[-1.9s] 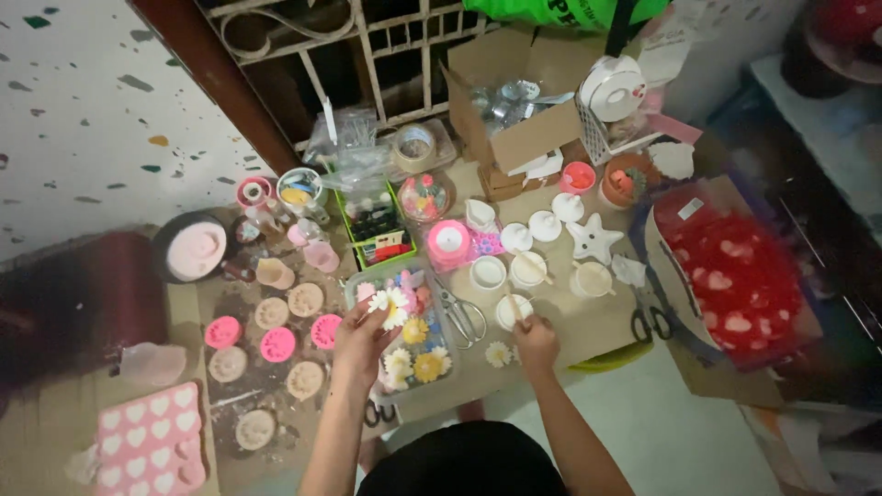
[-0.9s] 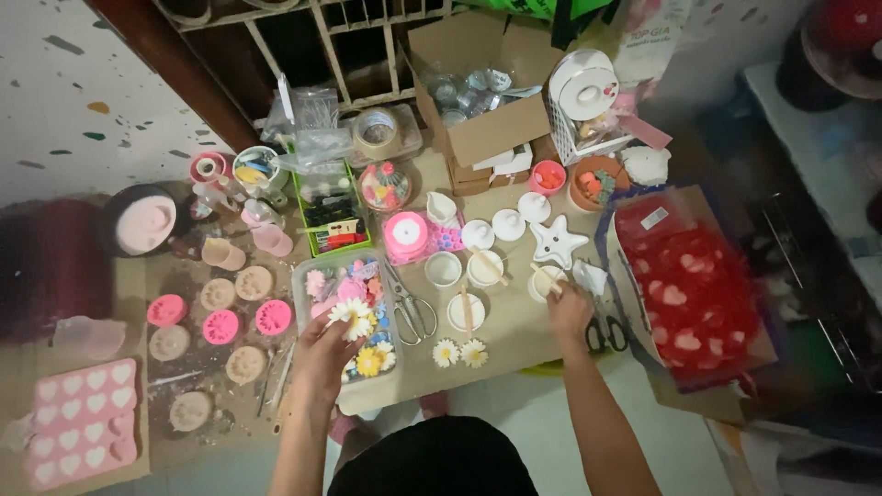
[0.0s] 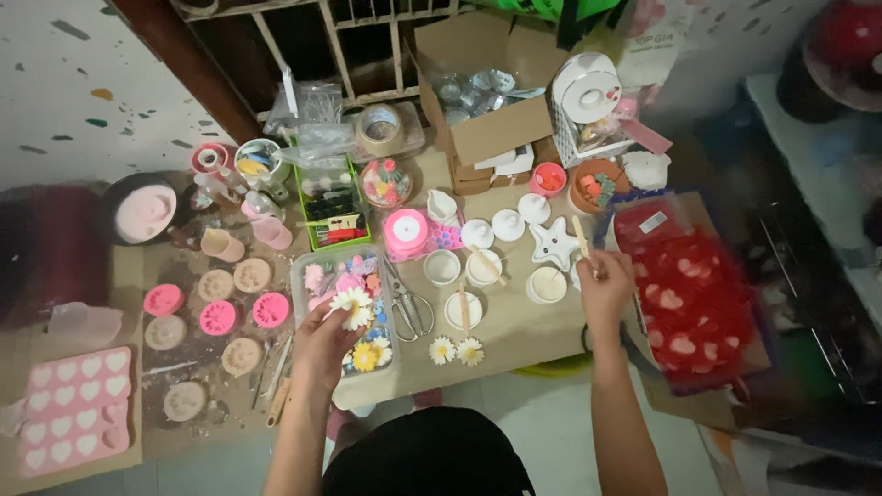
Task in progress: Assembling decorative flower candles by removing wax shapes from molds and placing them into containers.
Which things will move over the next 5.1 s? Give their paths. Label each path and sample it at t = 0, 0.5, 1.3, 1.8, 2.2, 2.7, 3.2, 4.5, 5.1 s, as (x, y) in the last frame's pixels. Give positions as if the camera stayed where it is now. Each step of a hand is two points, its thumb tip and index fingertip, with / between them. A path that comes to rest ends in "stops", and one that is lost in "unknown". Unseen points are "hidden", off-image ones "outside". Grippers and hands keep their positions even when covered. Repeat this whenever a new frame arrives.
white wax daisy with yellow center: (353, 306) (332, 330) (340, 325) (313, 337) (264, 330) (198, 322) (158, 354) (299, 285) (280, 281)
white ribbed candle jar with wick: (463, 310) (463, 310) (463, 310) (463, 310) (463, 310) (463, 310) hidden (462, 310) (450, 278)
wooden wick-holder stick: (582, 240) (562, 236) (535, 232) (499, 280) (480, 307) (426, 234) (314, 230) (324, 226) (324, 226)
wooden wick-holder stick: (487, 265) (483, 264) (541, 228) (504, 278) (483, 307) (432, 234) (321, 235) stops
wooden wick-holder stick: (464, 309) (464, 309) (464, 309) (459, 299) (464, 310) (426, 233) (325, 239) stops
left hand: (344, 311)/(340, 301) (323, 334)/(322, 330) (328, 330)/(329, 328) (302, 341)/(301, 336) (253, 336)/(255, 328) (185, 330)/(189, 322) (143, 361)/(150, 353) (286, 293)/(284, 274) (302, 311)/(278, 255)
right hand: (583, 262)/(589, 252) (491, 273)/(497, 264) (519, 245)/(523, 249) (458, 315)/(465, 317) (471, 316)/(475, 317) (426, 254)/(421, 252) (353, 235)/(351, 223) (444, 323)/(477, 295) (406, 306)/(478, 250)

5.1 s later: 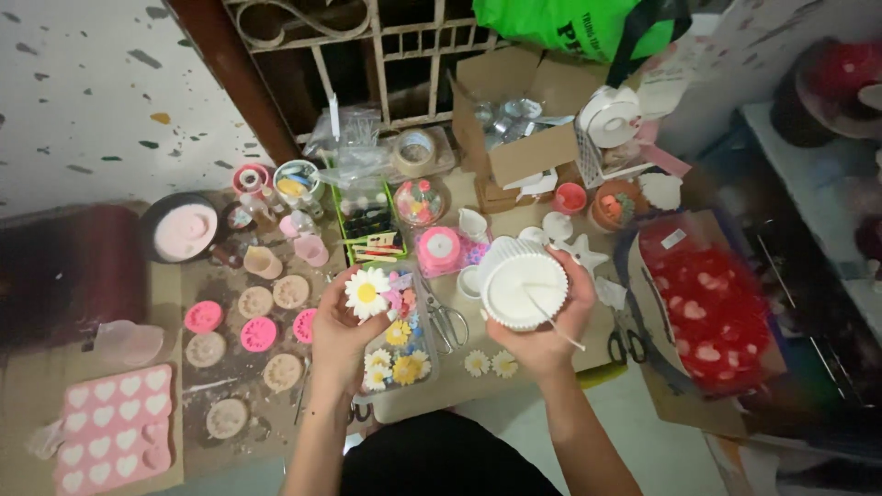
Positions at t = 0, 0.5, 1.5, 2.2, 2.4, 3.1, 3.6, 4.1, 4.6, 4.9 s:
white wax daisy with yellow center: (367, 292) (368, 281) (349, 225) (412, 283) (417, 303) (419, 301) (419, 311) (430, 293) (423, 260) (426, 270)
white ribbed candle jar with wick: (525, 287) (529, 298) (452, 321) (451, 307) (449, 309) (456, 307) (459, 305) (444, 297) (431, 275) (436, 280)
left hand: (388, 319)/(362, 268) (397, 306)/(367, 250) (313, 236)/(374, 210) (406, 332)/(415, 245) (403, 350)/(427, 263) (405, 334)/(431, 271) (400, 343)/(424, 298) (403, 335)/(418, 251) (402, 330)/(404, 241) (404, 348)/(388, 226)
right hand: (490, 312)/(563, 260) (495, 340)/(564, 258) (438, 364)/(439, 279) (432, 355)/(453, 259) (432, 355)/(457, 259) (439, 359)/(466, 258) (434, 348)/(465, 259) (426, 346)/(461, 251) (420, 297)/(449, 226) (417, 321)/(451, 242)

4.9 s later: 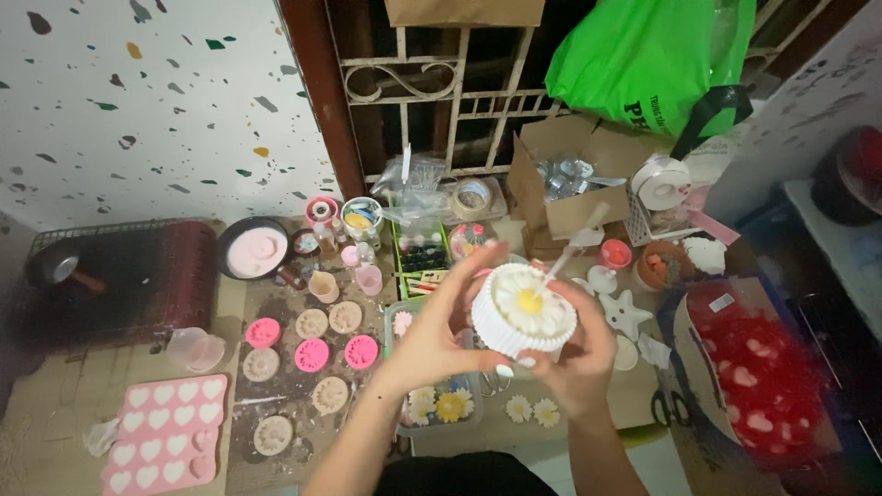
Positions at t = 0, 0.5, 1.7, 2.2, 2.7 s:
white wax daisy with yellow center: (529, 302) (514, 318) (503, 308) (592, 304) (589, 312)
white ribbed candle jar with wick: (521, 314) (499, 314) (485, 310) (482, 316) (488, 321)
left hand: (509, 370)/(501, 261) (505, 373)/(483, 269) (494, 352)/(477, 274) (491, 358)/(467, 280) (499, 365)/(470, 285)
right hand: (519, 347)/(547, 280) (518, 353)/(550, 300) (499, 332)/(519, 289) (579, 325)/(599, 275) (583, 332)/(603, 278)

